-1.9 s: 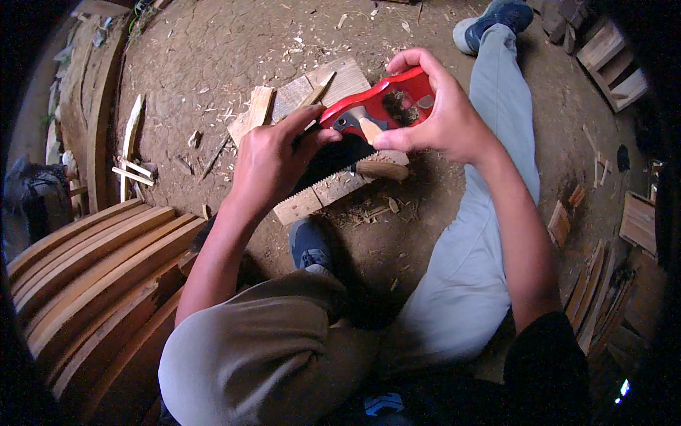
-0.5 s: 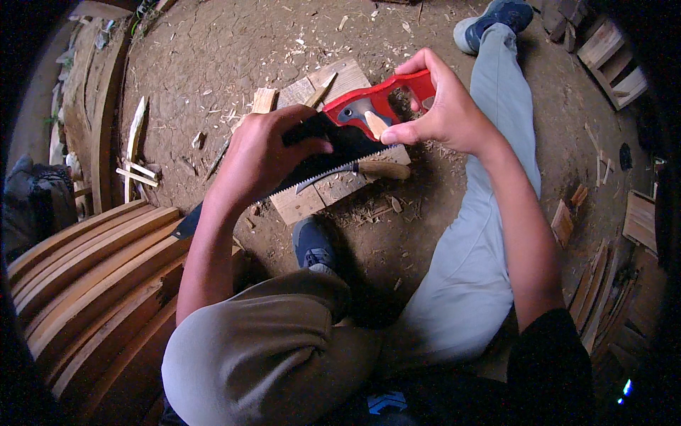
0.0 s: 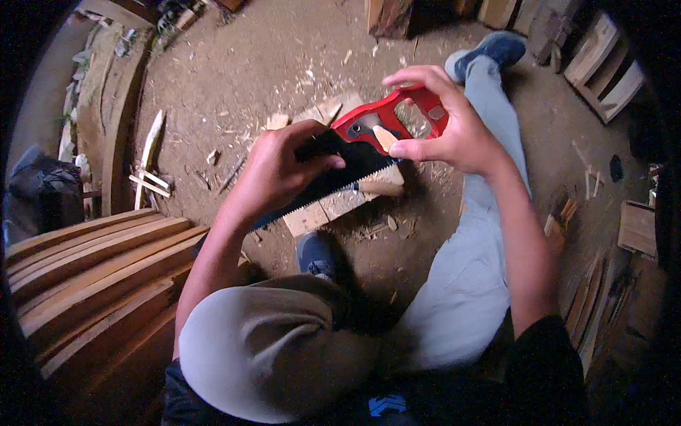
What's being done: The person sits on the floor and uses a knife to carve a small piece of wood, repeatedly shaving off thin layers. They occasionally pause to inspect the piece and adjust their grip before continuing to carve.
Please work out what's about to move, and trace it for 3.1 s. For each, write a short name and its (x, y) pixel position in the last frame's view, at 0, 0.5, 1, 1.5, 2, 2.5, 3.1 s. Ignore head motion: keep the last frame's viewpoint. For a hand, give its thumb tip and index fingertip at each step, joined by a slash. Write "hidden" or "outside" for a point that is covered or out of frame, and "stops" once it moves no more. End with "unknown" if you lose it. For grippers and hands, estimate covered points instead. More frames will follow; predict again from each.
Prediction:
hand saw with red handle and blue blade: (335, 162) outside hidden (311, 157) (326, 168) (322, 163) (322, 163)
small pointed wooden peg: (384, 138) hidden hidden outside (381, 38) (392, 47) hidden
left hand: (338, 164)/(326, 143) (310, 162)/(292, 56) unknown

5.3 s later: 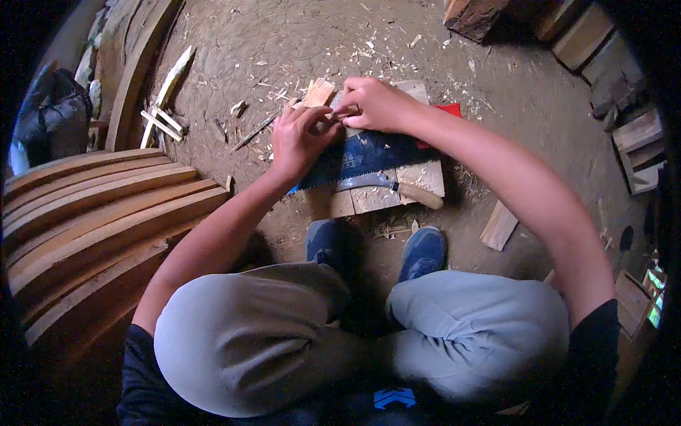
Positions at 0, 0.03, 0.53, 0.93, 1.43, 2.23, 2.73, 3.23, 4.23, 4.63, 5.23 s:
small pointed wooden peg: (340, 113) (340, 112) (341, 116) (342, 116) (340, 118) (340, 118) (343, 118) (343, 120) (394, 156) (385, 186) (381, 237)
curved knife with wooden handle: (392, 185) (392, 185) (392, 185) (392, 185) (392, 185) (392, 185) (392, 185) (392, 185) (403, 188) (407, 188) (407, 195)
left hand: (336, 128)/(329, 114) (336, 129)/(328, 114) (333, 132)/(325, 116) (333, 131)/(327, 120) (334, 130)/(327, 119) (335, 130)/(327, 121) (336, 129)/(328, 120) (335, 128)/(328, 120) (394, 179)/(395, 172) (387, 205)/(382, 205) (384, 243)/(379, 259)
right hand: (348, 120)/(341, 109) (348, 119)/(341, 109) (350, 117)/(344, 107) (350, 119)/(343, 108) (349, 121)/(342, 109) (351, 123)/(343, 111) (353, 119)/(347, 107) (351, 115)/(348, 108) (406, 165)/(399, 164) (411, 198)/(423, 180) (435, 219)/(440, 202)

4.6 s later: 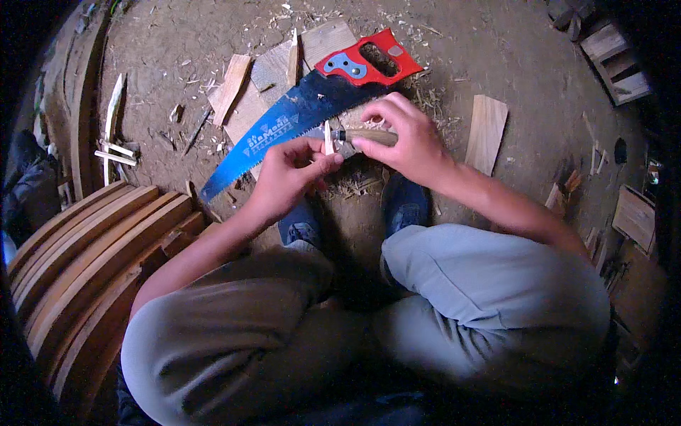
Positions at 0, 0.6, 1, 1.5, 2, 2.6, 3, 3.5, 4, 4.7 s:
small pointed wooden peg: (328, 138) (343, 195) (328, 161) (330, 155) (336, 145) (349, 142) (339, 148) (353, 143) stops
curved knife with wooden handle: (356, 135) (362, 144) (389, 138) (375, 160) (368, 164) (381, 162) (368, 168) (378, 160) stops
left hand: (335, 158)/(332, 160) (347, 202)/(349, 220) (326, 170)/(334, 189) (335, 162)/(332, 183) (341, 155)/(332, 170) (347, 157)/(329, 164) (346, 162)/(328, 173) (358, 164)/(345, 170) (361, 161)/(342, 171) (354, 160)/(338, 175)
right hand: (361, 143)/(369, 120) (399, 161)/(400, 141) (406, 169)/(413, 171) (403, 175)/(409, 184) (395, 180)/(406, 188) (402, 180)/(415, 193) (395, 190)/(405, 198) (403, 190)/(416, 196) (408, 197)/(422, 203) (408, 180)/(417, 181)

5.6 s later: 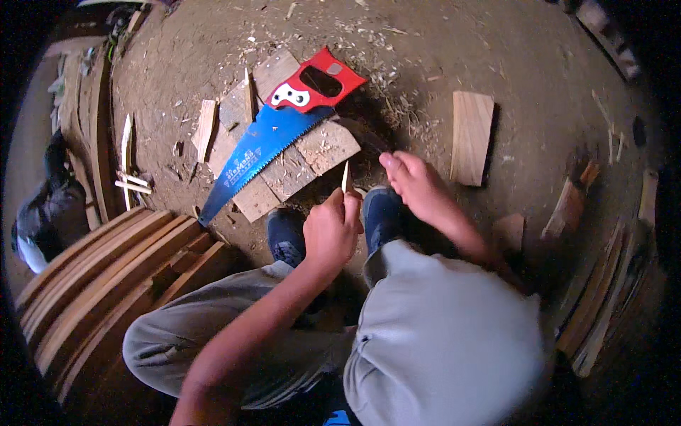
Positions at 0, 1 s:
small pointed wooden peg: (346, 178) (334, 158)
curved knife with wooden handle: (370, 142) (366, 175)
left hand: (350, 193)/(349, 209) (344, 175)/(341, 192)
right hand: (383, 156)/(392, 181) (386, 175)/(406, 195)

